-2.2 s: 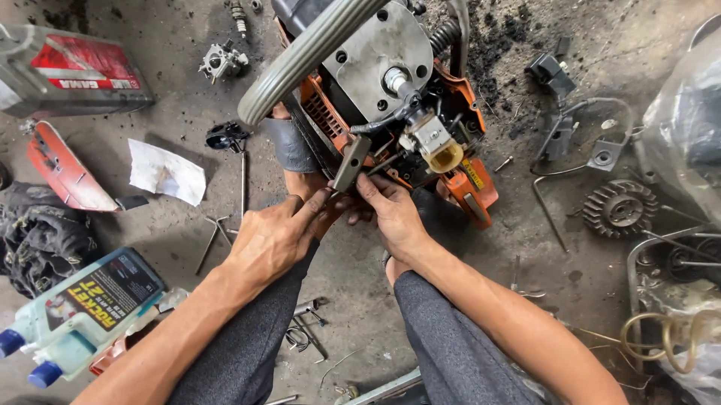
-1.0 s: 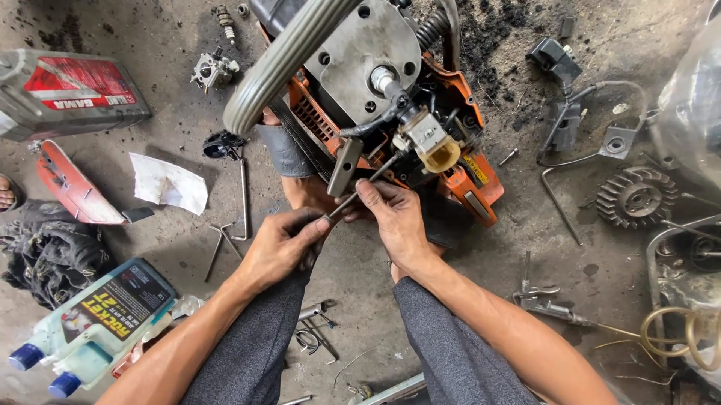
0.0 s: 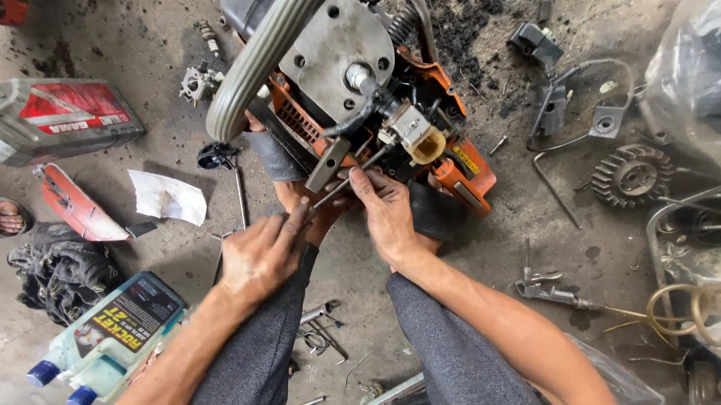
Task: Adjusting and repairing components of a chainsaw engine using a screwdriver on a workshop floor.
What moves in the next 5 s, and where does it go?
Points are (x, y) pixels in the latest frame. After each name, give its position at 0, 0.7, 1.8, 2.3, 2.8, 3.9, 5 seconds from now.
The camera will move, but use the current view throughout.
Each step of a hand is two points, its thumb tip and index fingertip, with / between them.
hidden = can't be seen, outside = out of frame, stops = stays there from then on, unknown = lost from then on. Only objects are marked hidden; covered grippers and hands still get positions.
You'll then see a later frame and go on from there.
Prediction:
brown-handled screwdriver: (323, 200) (333, 203) (330, 210) (329, 208) (330, 204) (330, 215) (332, 215)
left hand: (305, 237)/(305, 211) (313, 243)/(324, 210) (303, 237)/(317, 215) (307, 247)/(307, 212) (306, 238)/(307, 210) (303, 243)/(319, 228) (311, 243)/(323, 221)
right hand: (347, 173)/(333, 180) (363, 176)/(346, 179) (368, 172)/(348, 176) (369, 169)/(349, 173) (368, 169)/(347, 171) (374, 169)/(352, 173) (378, 168)/(355, 171)

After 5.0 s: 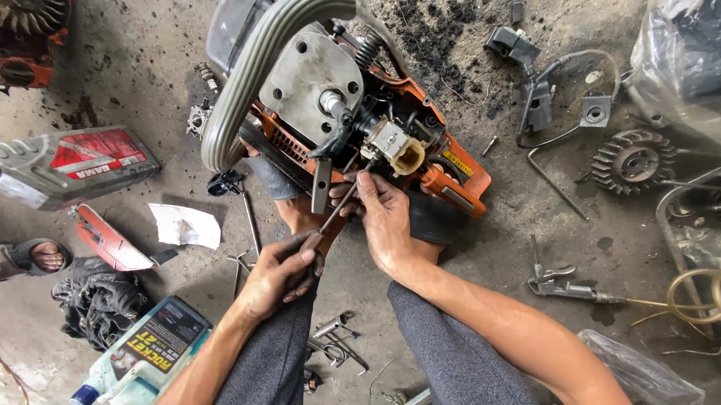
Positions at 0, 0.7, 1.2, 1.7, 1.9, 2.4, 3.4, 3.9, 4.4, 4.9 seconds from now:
left hand: (310, 251)/(321, 230) (320, 251)/(318, 229) (318, 250)/(314, 224) (318, 249)/(312, 223) (318, 249)/(314, 222) (319, 247)/(314, 221) (317, 253)/(307, 226) (307, 260)/(306, 239) (303, 255)/(305, 231) (310, 247)/(309, 226)
right hand: (365, 173)/(345, 179) (365, 174)/(345, 177) (365, 173)/(345, 177) (364, 174)/(344, 178) (364, 174)/(345, 177) (364, 176)/(346, 179) (365, 174)/(348, 180) (345, 198)/(333, 207) (345, 184)/(334, 195) (353, 186)/(342, 191)

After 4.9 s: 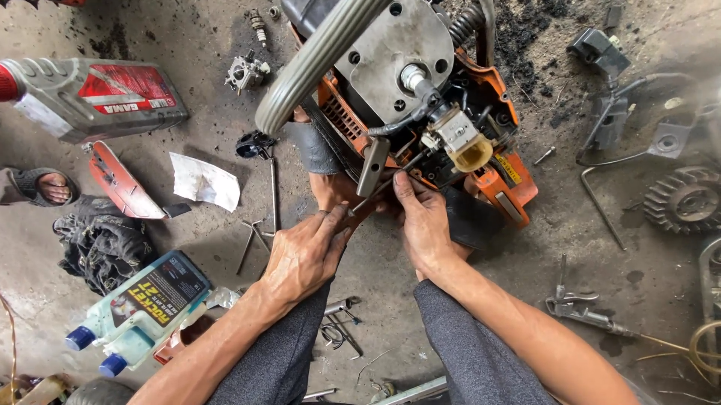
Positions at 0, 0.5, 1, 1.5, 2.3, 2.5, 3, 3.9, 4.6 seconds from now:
orange chainsaw with grey handle: (399, 84) (399, 84) (399, 84) (395, 83) (405, 78) (408, 73) (418, 74) stops
right hand: (399, 176)/(384, 179) (398, 171)/(383, 172) (398, 203)/(388, 212) (456, 206)/(489, 169) (459, 188)/(474, 175) (461, 187)/(477, 177) (459, 184)/(481, 184) (457, 184)/(479, 170) (458, 184)/(480, 177)

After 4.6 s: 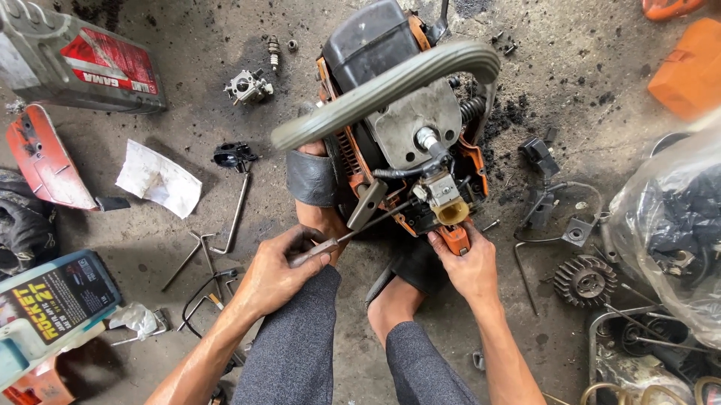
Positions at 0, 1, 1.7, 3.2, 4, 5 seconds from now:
brown-handled screwdriver: (344, 237) (334, 265) (304, 228) (330, 247) (299, 245) (269, 240)
left hand: (330, 257)/(327, 238) (311, 282)/(314, 255) (284, 282)/(271, 247) (309, 286)/(310, 259) (281, 297)/(266, 266) (246, 304)/(218, 272)

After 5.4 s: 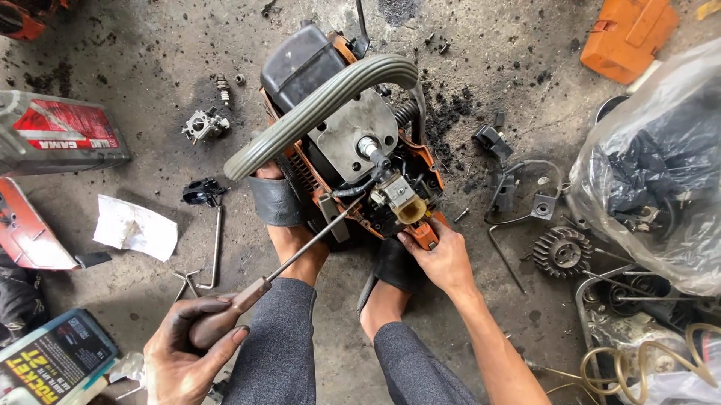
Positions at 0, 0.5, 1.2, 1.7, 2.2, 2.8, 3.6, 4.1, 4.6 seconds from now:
brown-handled screwdriver: (273, 276) (273, 275) (274, 276) (274, 275) (273, 275) (273, 276) (137, 150) outside outside
orange chainsaw with grey handle: (353, 142) (353, 143) (354, 143) (354, 143) (354, 142) (354, 142) (334, 151) (325, 158) (320, 162)
left hand: (243, 330)/(225, 307) (244, 329)/(225, 308) (243, 330)/(226, 309) (243, 330)/(225, 310) (243, 329)/(226, 309) (242, 330)/(226, 309) (280, 130)/(302, 134) (268, 46)/(248, 59) (281, 45)/(240, 45)

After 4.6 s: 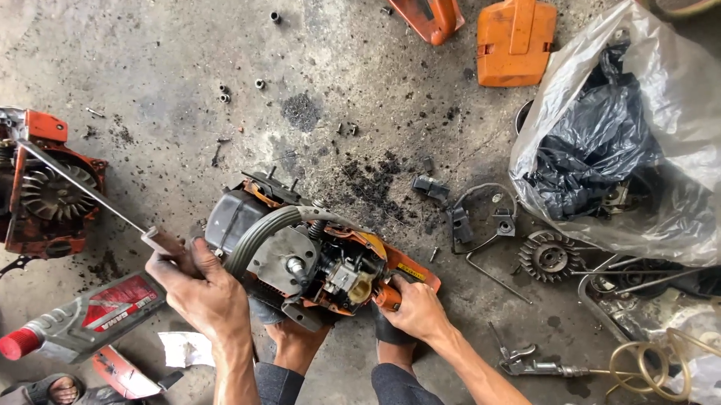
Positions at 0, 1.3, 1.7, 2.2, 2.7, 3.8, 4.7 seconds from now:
brown-handled screwdriver: (135, 227) (132, 229) (136, 230) (136, 230) (134, 225) (156, 195) (172, 196)
orange chainsaw with grey handle: (295, 259) (294, 260) (295, 260) (297, 259) (295, 257) (312, 224) (317, 213)
left hand: (196, 241)/(173, 251) (192, 243)/(173, 250) (192, 241)/(172, 249) (195, 243)/(169, 247) (194, 240)/(168, 245) (191, 218)/(182, 218) (190, 207)/(174, 207)

